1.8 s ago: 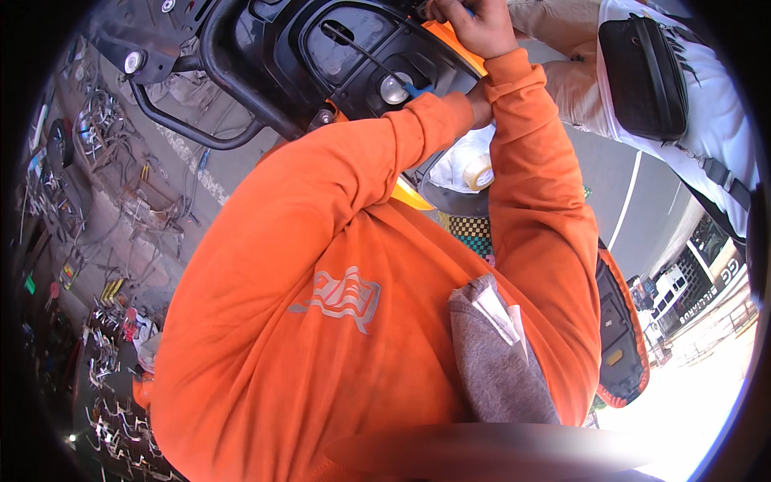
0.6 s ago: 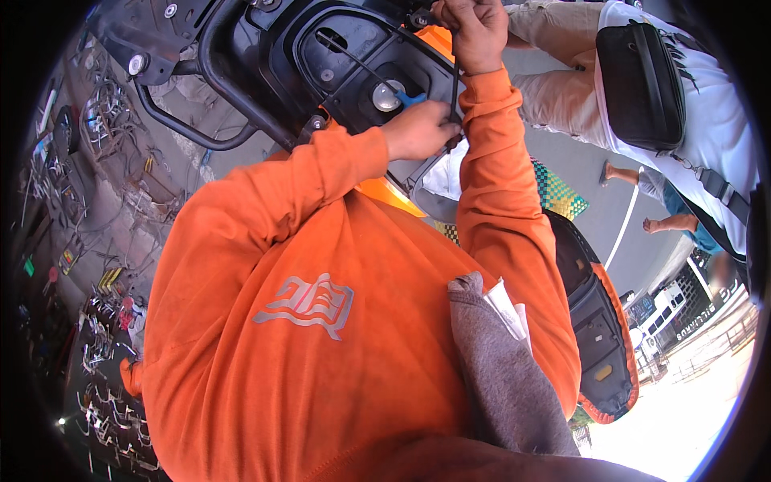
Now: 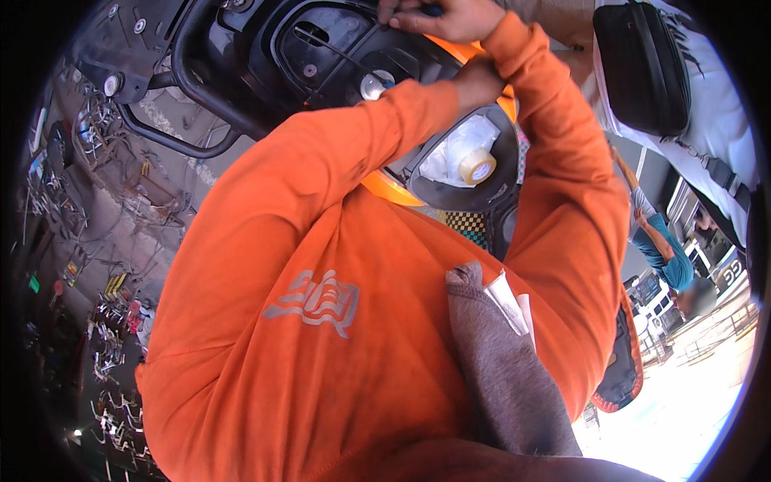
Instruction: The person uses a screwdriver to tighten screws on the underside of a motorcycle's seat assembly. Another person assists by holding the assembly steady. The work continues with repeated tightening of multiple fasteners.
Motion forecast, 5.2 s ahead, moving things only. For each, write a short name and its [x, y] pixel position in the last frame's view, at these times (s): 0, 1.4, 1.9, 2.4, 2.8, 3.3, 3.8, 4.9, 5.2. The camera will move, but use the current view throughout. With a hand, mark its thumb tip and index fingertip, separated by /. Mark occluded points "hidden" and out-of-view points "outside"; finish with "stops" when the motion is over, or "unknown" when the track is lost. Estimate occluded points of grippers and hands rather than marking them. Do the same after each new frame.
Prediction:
blue-handled T-wrench with dark shaft: [436, 14] hidden [453, 74] [438, 75] [426, 75] [347, 24] [447, 62] [380, 25] [360, 16]
left hand: [510, 76]/[510, 69] [317, 109]/[323, 102] [462, 115]/[456, 109] [520, 79]/[514, 61] [454, 114]/[444, 121] [309, 57]/[304, 41] [447, 110]/[441, 112] [394, 102]/[374, 113] [341, 31]/[319, 23]
right hand: [402, 18]/[394, 19] outside outside [390, 6]/outside outside outside outside outside outside

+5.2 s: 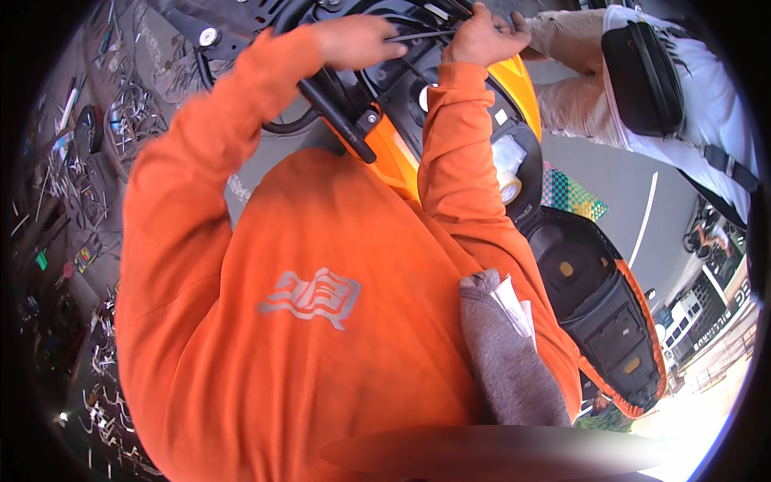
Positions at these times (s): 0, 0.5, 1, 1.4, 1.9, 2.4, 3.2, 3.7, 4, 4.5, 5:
blue-handled T-wrench with dark shaft: [424, 36] [496, 85] [473, 67] [452, 52] [422, 34] [486, 85] [491, 36] [474, 93] [454, 70] [436, 155] [410, 145]
left hand: [413, 45]/[390, 37] [501, 121]/[495, 124] [533, 106]/[531, 102] [526, 105]/[538, 109] [404, 47]/[370, 63] [484, 128]/[479, 135] [543, 105]/[546, 97] [464, 135]/[456, 141] [440, 113]/[428, 114] [455, 193]/[460, 196] [487, 153]/[488, 135]
right hand: [492, 3]/[517, 8] [495, 8]/[494, 14] [456, 33]/[462, 38] [463, 11]/outside [479, 1]/[503, 5] [481, 3]/[488, 4] [454, 32]/[453, 23] [483, 13]/[525, 4] [482, 2]/outside [392, 116]/[390, 106] [371, 137]/[361, 136]

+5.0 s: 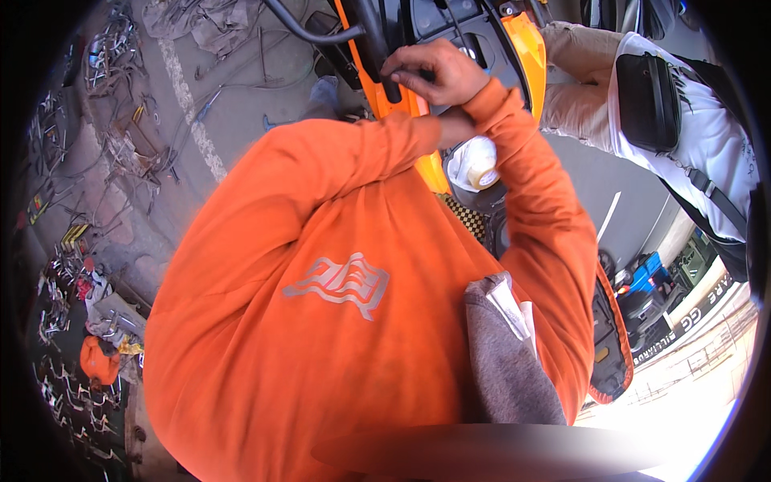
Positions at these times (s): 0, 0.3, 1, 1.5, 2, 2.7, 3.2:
blue-handled T-wrench with dark shaft: [429, 99] [408, 87] [344, 59] [324, 58] [342, 59] [358, 85] [405, 114]
left hand: [498, 126]/[499, 111] [472, 147]/[473, 147] [320, 62]/[289, 62] [205, 33]/[237, 26] [261, 8]/[289, 19] [342, 91]/[317, 123] [393, 128]/[394, 164]
right hand: [399, 76]/[389, 73] [400, 54]/[404, 31] [369, 73]/[381, 55] [357, 52]/[355, 35] [417, 38]/[412, 37] [388, 47]/[378, 43] [404, 75]/[396, 77]

